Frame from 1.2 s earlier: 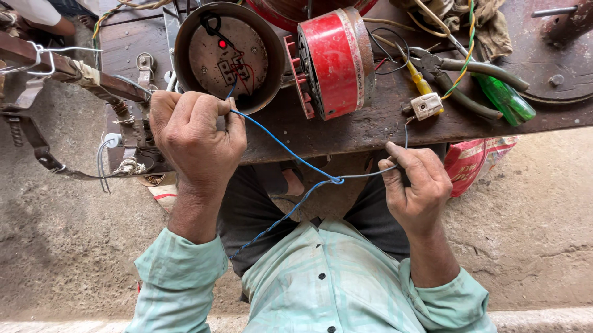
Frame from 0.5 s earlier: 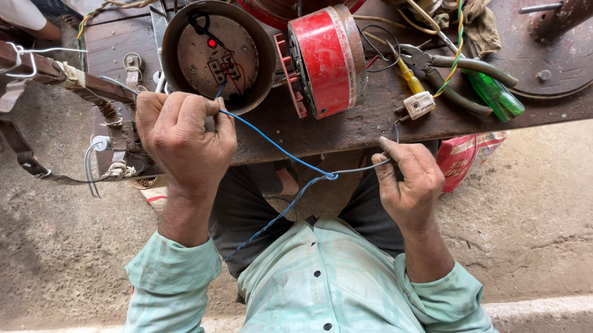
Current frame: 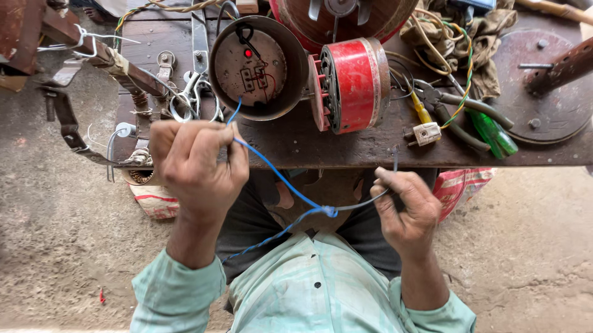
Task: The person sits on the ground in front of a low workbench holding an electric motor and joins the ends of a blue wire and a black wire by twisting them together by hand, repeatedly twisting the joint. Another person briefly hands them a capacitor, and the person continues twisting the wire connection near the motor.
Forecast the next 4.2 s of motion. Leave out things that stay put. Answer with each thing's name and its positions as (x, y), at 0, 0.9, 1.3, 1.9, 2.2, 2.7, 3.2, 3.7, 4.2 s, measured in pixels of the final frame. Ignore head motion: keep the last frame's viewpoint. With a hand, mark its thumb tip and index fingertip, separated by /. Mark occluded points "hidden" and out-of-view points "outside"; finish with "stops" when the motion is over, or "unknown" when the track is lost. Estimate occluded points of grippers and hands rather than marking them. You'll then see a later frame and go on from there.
blue and black twisted wire: (328, 211) (248, 261) (239, 266) (260, 247) (268, 267) (258, 281) (133, 280) (150, 304) (172, 261)
left hand: (234, 127)/(230, 136) (243, 230)/(235, 236) (243, 235)/(235, 236) (256, 214)/(252, 223) (240, 227)/(229, 219) (238, 293)/(240, 283) (178, 325)/(187, 315) (162, 309)/(174, 309) (177, 267)/(177, 265)
right hand: (373, 188)/(379, 172) (268, 263)/(266, 246) (252, 279)/(252, 266) (257, 274)/(257, 264) (289, 255)/(286, 248) (275, 287)/(269, 277) (97, 305)/(84, 263) (273, 227)/(265, 213) (341, 196)/(342, 185)

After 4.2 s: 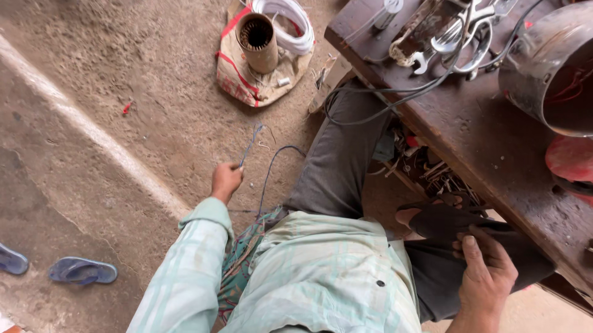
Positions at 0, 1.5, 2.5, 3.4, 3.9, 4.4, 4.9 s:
blue and black twisted wire: (247, 150) (272, 99) (285, 113) (238, 129) (258, 126) stops
left hand: (249, 159)/(246, 156) (279, 93)/(278, 89) (288, 125)/(282, 105) (292, 150)/(286, 139) (304, 160)/(299, 151) (430, 133)/(430, 111) (499, 165)/(494, 157)
right hand: (467, 236)/(471, 227) (389, 216)/(391, 208) (387, 211)/(389, 204) (389, 214)/(392, 207) (399, 226)/(401, 216) (403, 233)/(407, 223) (430, 266)/(416, 247)

